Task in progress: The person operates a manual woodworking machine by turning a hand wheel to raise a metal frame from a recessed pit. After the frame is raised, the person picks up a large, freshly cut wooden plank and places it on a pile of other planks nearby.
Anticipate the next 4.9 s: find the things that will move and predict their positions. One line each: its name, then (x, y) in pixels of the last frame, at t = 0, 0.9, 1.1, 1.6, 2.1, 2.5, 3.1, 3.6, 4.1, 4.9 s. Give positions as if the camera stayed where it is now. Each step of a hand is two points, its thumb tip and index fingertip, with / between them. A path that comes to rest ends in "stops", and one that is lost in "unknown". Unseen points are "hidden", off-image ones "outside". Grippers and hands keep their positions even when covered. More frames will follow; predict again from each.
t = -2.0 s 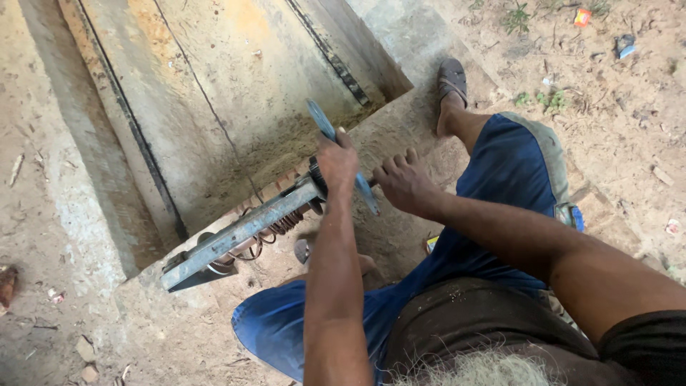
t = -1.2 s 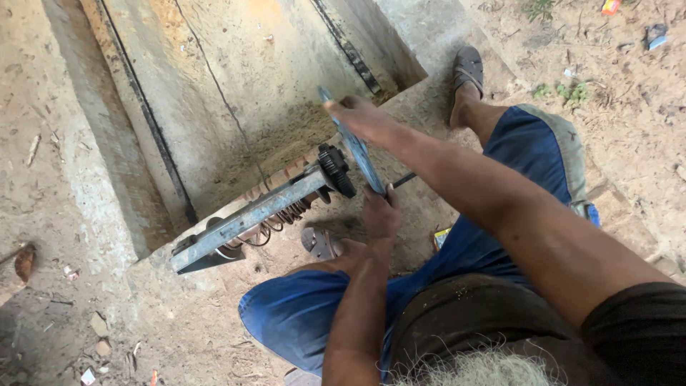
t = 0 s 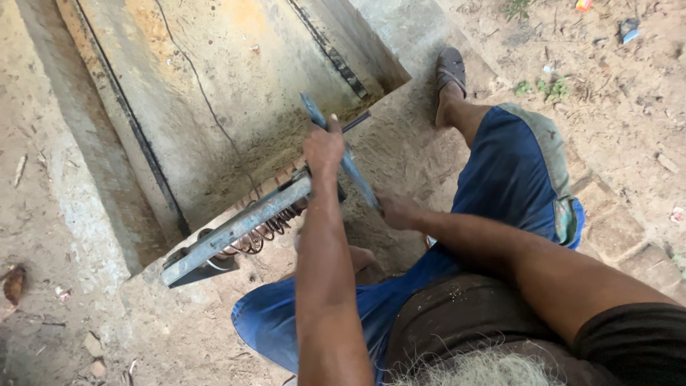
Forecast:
blue metal hand wheel: (342, 153) (336, 145) (331, 138) (340, 150) (339, 150) (332, 133) (330, 141) (339, 145) (343, 158) (339, 142)
left hand: (332, 113)/(319, 127) (357, 199)/(356, 193) (318, 168)/(318, 162) (335, 122)/(324, 131) (380, 204)/(367, 194) (325, 177)/(319, 170) (366, 183)/(353, 184) (344, 196)/(342, 191) (289, 164)/(281, 153) (327, 156)/(317, 141)
right hand: (381, 210)/(374, 198) (328, 154)/(339, 141) (346, 184)/(354, 166) (367, 209)/(373, 199) (356, 150)/(360, 146) (347, 183)/(351, 175) (365, 139)/(361, 123) (382, 166)/(392, 159) (338, 113)/(347, 109) (375, 174)/(381, 170)

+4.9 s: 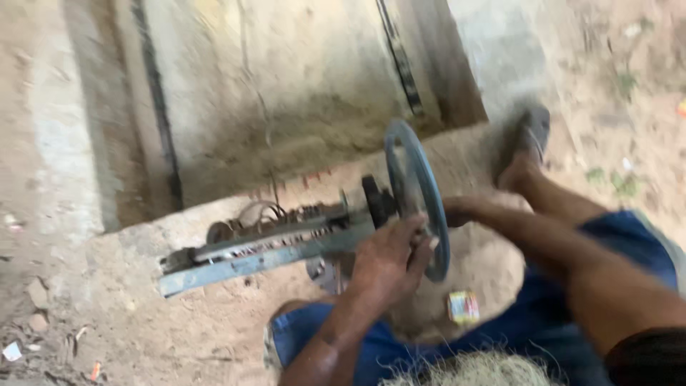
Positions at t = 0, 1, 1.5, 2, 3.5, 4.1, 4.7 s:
left hand: (431, 245)/(421, 218) (441, 253)/(428, 227) (432, 253)/(419, 225) (442, 257)/(429, 227) (451, 269)/(441, 241) (454, 275)/(441, 249) (447, 277)/(436, 252)
right hand: (431, 234)/(436, 229) (453, 250)/(460, 248) (457, 220)/(455, 217) (465, 205)/(466, 202) (427, 161)/(433, 161) (412, 166)/(412, 162) (415, 167)/(415, 162)

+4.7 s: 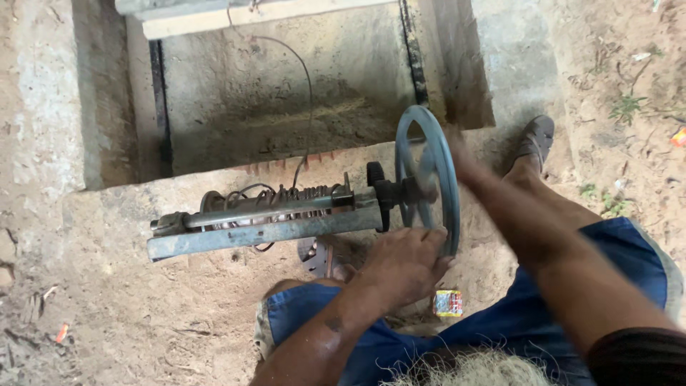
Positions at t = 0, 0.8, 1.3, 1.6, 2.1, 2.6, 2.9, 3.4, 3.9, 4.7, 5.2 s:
blue metal hand wheel: (428, 188) (427, 190) (433, 187) (426, 186) (429, 182) (425, 185) (426, 179) (437, 188) (446, 190) stops
blue metal carriage frame: (268, 9) (255, 48) (274, 72) (263, 82) (268, 93) (261, 110) (270, 106) (296, 76) (291, 28) outside outside
left hand: (456, 263)/(444, 239) (465, 269)/(451, 244) (472, 275)/(458, 251) (475, 281)/(460, 252) (464, 274)/(449, 248) (473, 271)/(454, 245) (469, 234)/(432, 203) (487, 206)/(439, 171) (490, 211)/(447, 174) (421, 258)/(411, 230) (340, 332)/(323, 303)
right hand: (424, 155)/(424, 150) (443, 139)/(449, 134) (429, 200)/(429, 193) (470, 162)/(470, 152) (420, 165)/(421, 158) (476, 246)/(475, 241) (453, 252)/(453, 249) (470, 256)/(470, 249) (483, 261)/(480, 247) (631, 305)/(634, 276) (620, 287)/(625, 255)

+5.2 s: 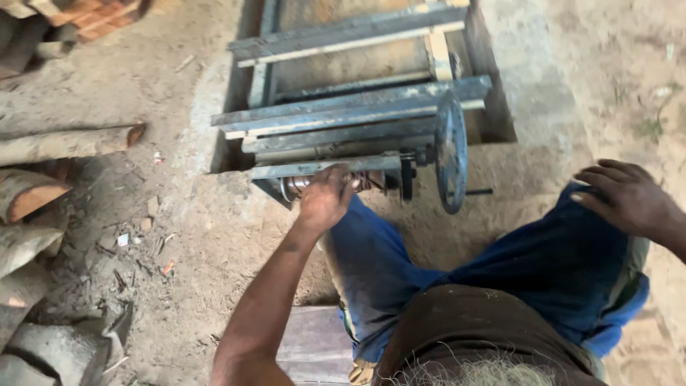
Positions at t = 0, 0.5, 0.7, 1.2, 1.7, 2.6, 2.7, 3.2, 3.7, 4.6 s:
left hand: (354, 184)/(345, 163) (369, 180)/(363, 157) (369, 172)/(362, 151) (381, 178)/(375, 161) (315, 132)/(307, 145) (337, 246)/(334, 258) (310, 238)/(306, 255) (283, 219)/(283, 234) (147, 299)/(152, 315) (105, 270)/(117, 290)
right hand: (581, 200)/(582, 175) (553, 203)/(551, 181) (548, 197)/(543, 180) (518, 208)/(514, 202) (475, 86)/(482, 98) (613, 99)/(619, 121) (609, 94)/(608, 116) (570, 107)/(580, 127) (349, 62)/(361, 77) (342, 113)/(360, 124)

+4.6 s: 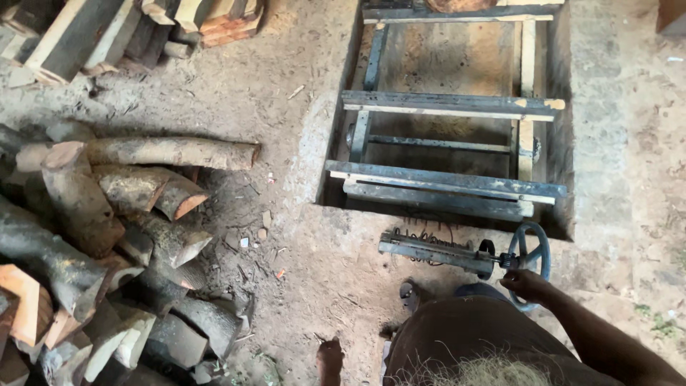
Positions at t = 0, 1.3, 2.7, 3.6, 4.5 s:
left hand: (338, 328)/(339, 337) (355, 316)/(353, 325) (257, 343)/(256, 348) (238, 333)/(238, 337) (213, 235)/(214, 242)
right hand: (495, 279)/(498, 277) (516, 264)/(515, 261) (363, 246)/(368, 249) (314, 228)/(321, 224) (320, 163)/(325, 165)

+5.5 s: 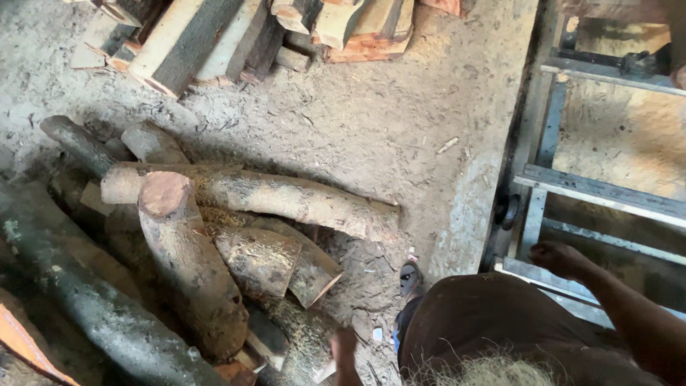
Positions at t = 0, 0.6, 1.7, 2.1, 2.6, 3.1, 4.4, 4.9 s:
left hand: (350, 323)/(350, 326) (355, 292)/(353, 293) (435, 127)/(425, 131) (427, 59)/(423, 64) (472, 20)/(463, 28) outside outside outside
right hand: (524, 256)/(525, 248) (504, 235)/(505, 230) (562, 212)/(561, 223) (566, 133)/(566, 142) (577, 134)/(575, 145) (625, 79)/(619, 93) outside (685, 17)/(676, 29)

